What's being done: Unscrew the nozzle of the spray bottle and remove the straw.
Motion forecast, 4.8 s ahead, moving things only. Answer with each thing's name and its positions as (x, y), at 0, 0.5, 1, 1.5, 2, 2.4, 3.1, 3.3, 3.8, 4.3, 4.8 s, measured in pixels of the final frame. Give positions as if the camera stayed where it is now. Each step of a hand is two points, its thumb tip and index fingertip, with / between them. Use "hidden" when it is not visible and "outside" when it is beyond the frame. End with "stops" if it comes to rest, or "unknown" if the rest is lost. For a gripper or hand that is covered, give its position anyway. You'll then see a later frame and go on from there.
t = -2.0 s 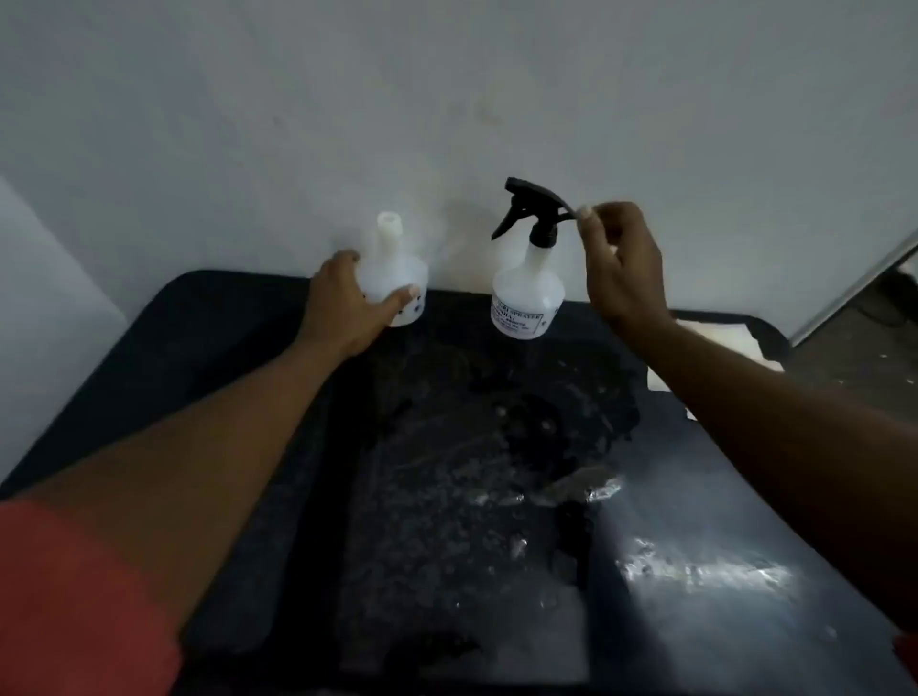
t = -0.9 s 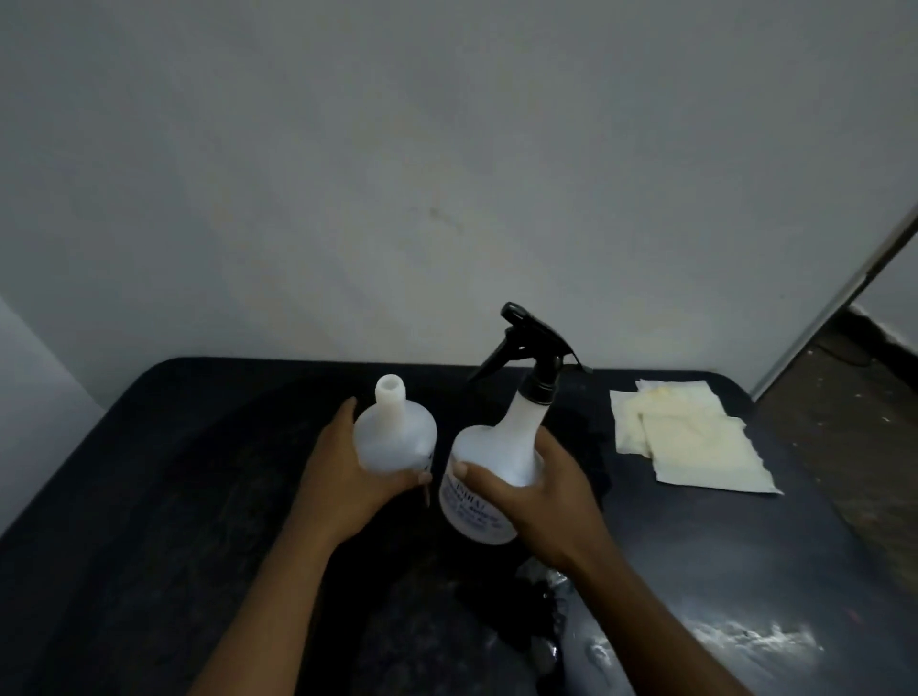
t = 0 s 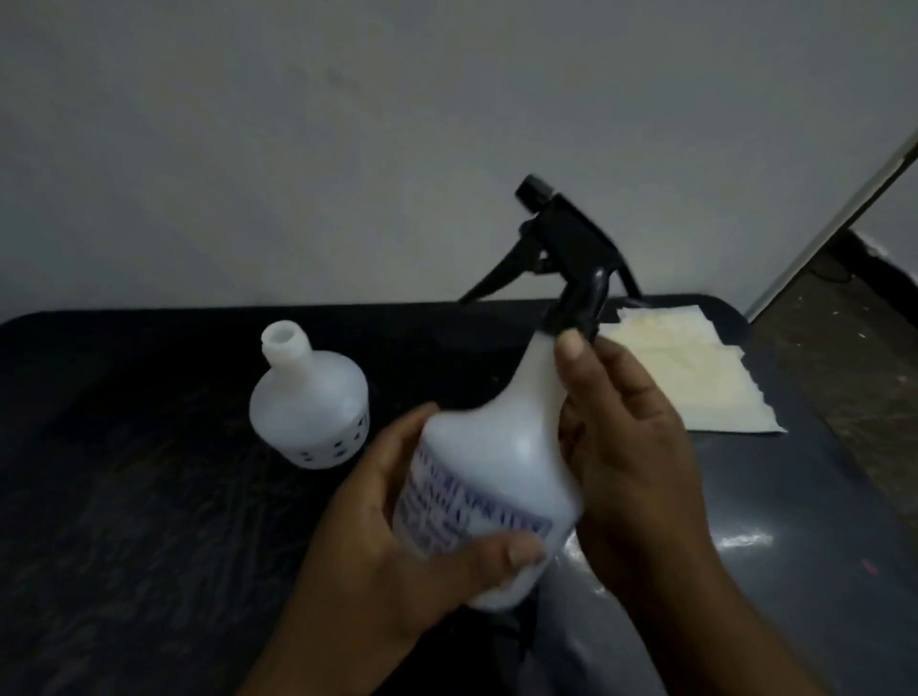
white plastic bottle with blue text label: (488, 481) (404, 389) (390, 379) (377, 381) (376, 382) (372, 385) (380, 393) (377, 396) (375, 402) (419, 426) (311, 473)
black spray nozzle with straw: (568, 244) (612, 238) (605, 191) (598, 241) (594, 233) (589, 238) (637, 273) (635, 259) (763, 229) (783, 196) (758, 218)
left hand: (540, 610)/(463, 413) (379, 402)/(358, 331) (326, 372)/(371, 330) (309, 363)/(365, 336) (307, 370)/(367, 330) (304, 377)/(359, 332) (309, 382)/(366, 338) (310, 385)/(366, 340) (323, 394)/(355, 348) (461, 527)/(380, 348) (278, 595)/(306, 397)
right hand: (570, 342)/(535, 345) (553, 301)/(525, 304) (535, 283)/(510, 254) (501, 287)/(505, 262) (519, 285)/(514, 263) (524, 297)/(511, 262) (492, 293)/(502, 277) (496, 290)/(497, 272) (686, 230)/(625, 228) (714, 206)/(657, 206) unknown

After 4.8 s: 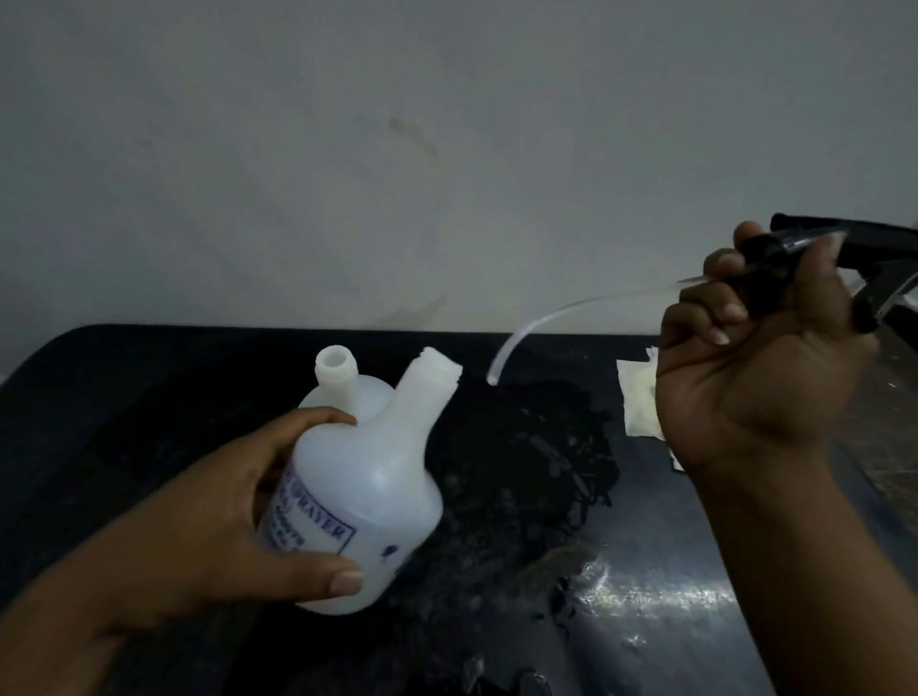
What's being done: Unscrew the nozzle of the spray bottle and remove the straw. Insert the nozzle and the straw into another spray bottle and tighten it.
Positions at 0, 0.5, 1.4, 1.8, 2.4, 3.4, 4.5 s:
white plastic bottle with blue text label: (361, 495) (174, 346) (213, 399) (209, 406) stops
white plastic bottle with blue flower print: (344, 396) (344, 396) (344, 396) (344, 396) (357, 431) (406, 446) (463, 483)
black spray nozzle with straw: (805, 273) (783, 288) (754, 295) (750, 295) (749, 287) (554, 318) (578, 333)
left hand: (330, 615)/(360, 421) (222, 380)/(147, 318) (259, 432)/(117, 343) (400, 466)/(321, 364) (395, 492)/(346, 385) (469, 521)/(425, 389) (527, 551)/(470, 415)

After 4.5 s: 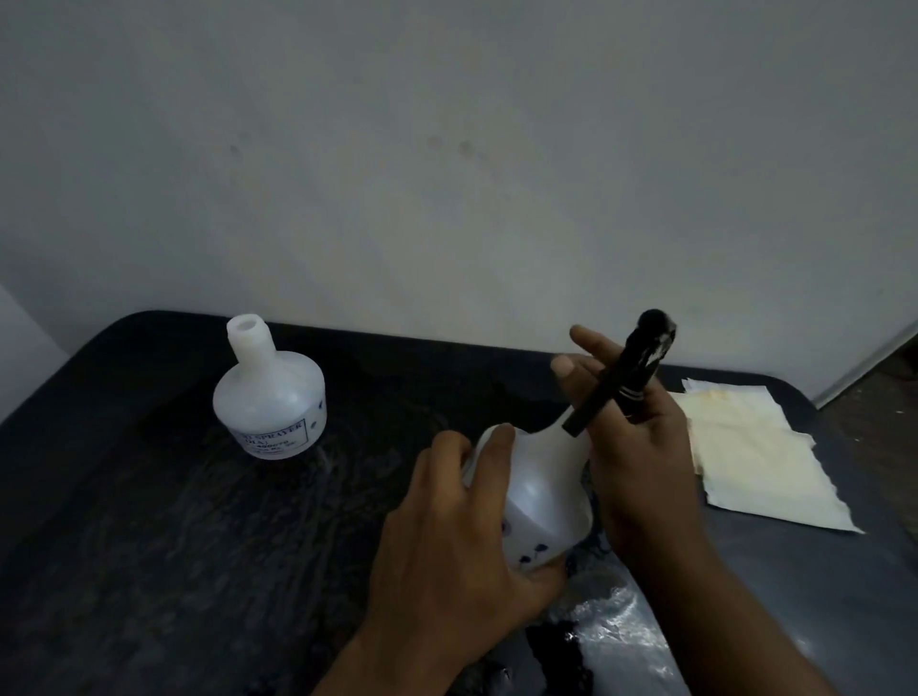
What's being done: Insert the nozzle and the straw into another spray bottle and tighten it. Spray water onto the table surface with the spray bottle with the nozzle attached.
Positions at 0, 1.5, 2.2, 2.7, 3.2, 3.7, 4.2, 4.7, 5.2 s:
white plastic bottle with blue text label: (270, 396) (270, 396) (270, 396) (270, 396) (270, 396) (270, 396) (264, 397) (215, 349) (108, 309)
white plastic bottle with blue flower print: (541, 491) (525, 474) (522, 474) (526, 479) (524, 480) (553, 511) (614, 611) (624, 663) outside
black spray nozzle with straw: (638, 359) (558, 296) (557, 299) (567, 308) (557, 307) (638, 335) (536, 438) (483, 535) (437, 515)
left hand: (571, 567)/(520, 429) (566, 553)/(509, 421) (565, 554)/(506, 423) (566, 557)/(508, 426) (568, 559)/(510, 429) (554, 563)/(516, 431) (318, 412)/(203, 354) (274, 348)/(194, 304) (195, 294)/(81, 248)
right hand: (563, 376)/(565, 338) (569, 382)/(549, 354) (562, 377)/(551, 367) (558, 372)/(547, 371) (562, 382)/(547, 365) (578, 382)/(555, 346) (507, 491)/(485, 466) (467, 570)/(486, 599) (402, 543)/(444, 593)

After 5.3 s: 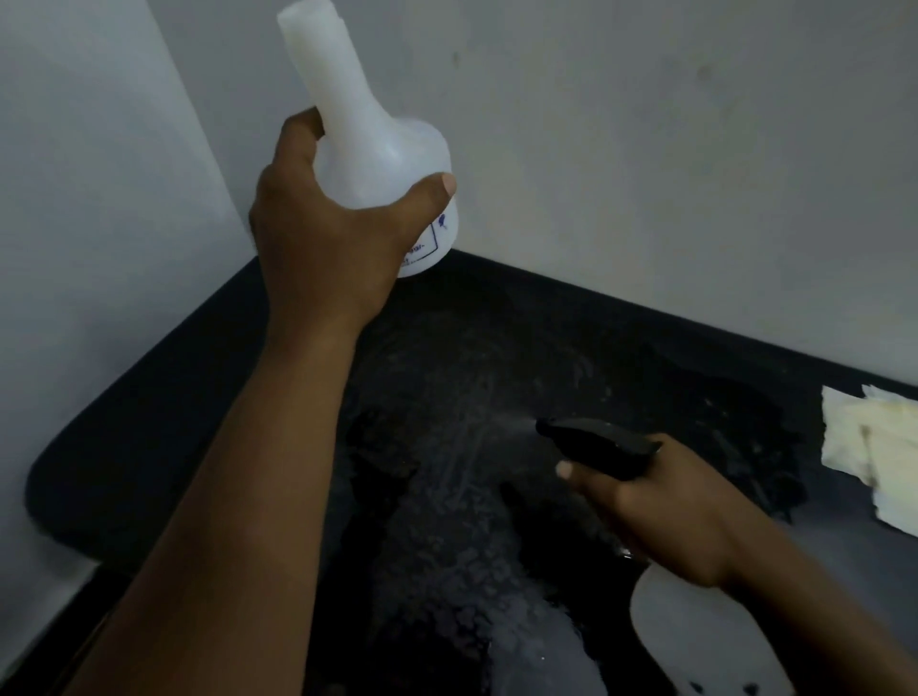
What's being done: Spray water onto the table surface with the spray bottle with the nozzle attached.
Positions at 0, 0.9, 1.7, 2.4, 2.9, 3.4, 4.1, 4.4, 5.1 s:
white plastic bottle with blue text label: (382, 166) (372, 182) (370, 167) (357, 162) (359, 168) (478, 288) (516, 244) (515, 246) (506, 248)
white plastic bottle with blue flower print: (706, 631) (704, 678) (761, 593) (663, 655) (822, 615) (728, 483) (609, 284) stops
black spray nozzle with straw: (600, 445) (584, 522) (666, 396) (507, 479) (683, 443) (734, 306) (650, 165) (653, 167) (652, 176)
left hand: (454, 165)/(349, 110) (439, 182)/(337, 123) (437, 182)/(327, 113) (425, 170)/(310, 104) (423, 177)/(319, 115) (528, 311)/(463, 254) (540, 267)/(500, 208) (539, 278)/(500, 210) (713, 256)/(674, 237)
right hand: (553, 463)/(590, 518) (543, 542)/(555, 544) (610, 414)/(656, 461) (462, 504)/(530, 536) (627, 462)/(660, 487) (767, 289)/(727, 311) (647, 172)/(645, 170) (650, 189)/(658, 185) outside

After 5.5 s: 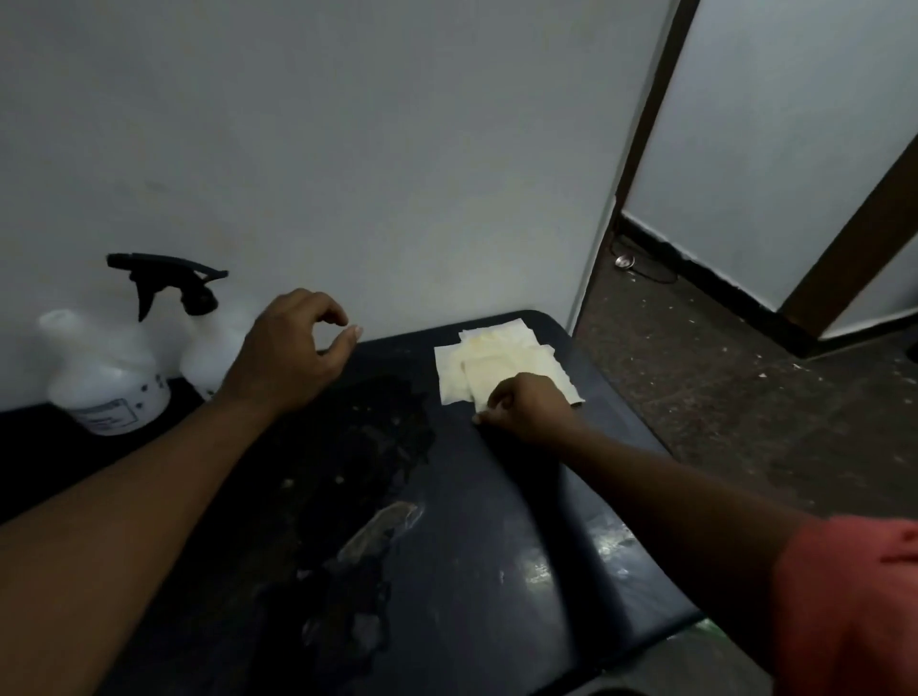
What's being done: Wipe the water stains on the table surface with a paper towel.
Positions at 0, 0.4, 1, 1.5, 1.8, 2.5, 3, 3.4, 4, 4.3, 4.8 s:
white paper towel: (516, 373) (472, 381) outside outside outside outside outside outside outside outside (1, 574)
left hand: (354, 329)/(341, 325) (244, 323)/(225, 331) outside outside outside outside outside outside unknown
right hand: (473, 420)/(488, 413) (475, 380)/(488, 389) (170, 488)/(203, 526) (68, 537)/(129, 463) outside outside/(57, 620) (37, 671)/(62, 568) outside outside (339, 570)/(376, 500) (92, 537)/(160, 456)

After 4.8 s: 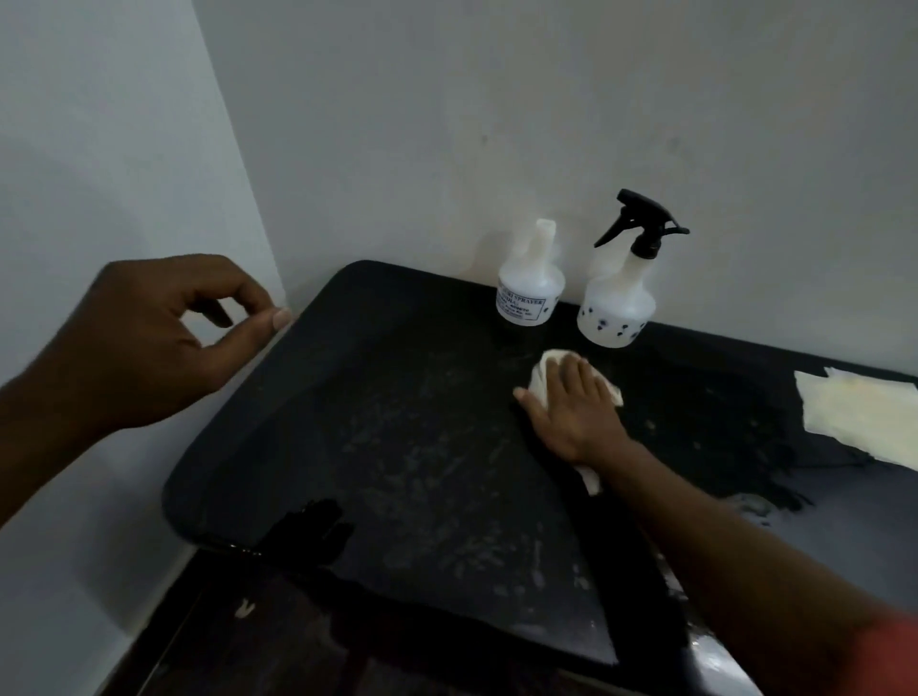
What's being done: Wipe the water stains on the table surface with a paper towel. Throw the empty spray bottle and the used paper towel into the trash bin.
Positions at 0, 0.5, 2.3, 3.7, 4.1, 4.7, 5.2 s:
white plastic bottle with blue text label: (531, 283) (531, 283) (526, 247) (387, 290) (353, 271) (467, 296) (760, 422)
white paper towel: (571, 387) (354, 411) (486, 437) (617, 388) (421, 361) (647, 530) outside
left hand: (281, 308)/(273, 315) (399, 328)/(389, 332) (567, 277)/(507, 230) (464, 295)/(357, 257) (422, 274)/(313, 241) (532, 322)/(453, 262) (840, 500)/(765, 376)
right hand: (519, 389)/(554, 354) (322, 457)/(333, 398) (452, 446)/(467, 402) (587, 400)/(608, 370) (374, 394)/(409, 350) (668, 474)/(628, 486) outside

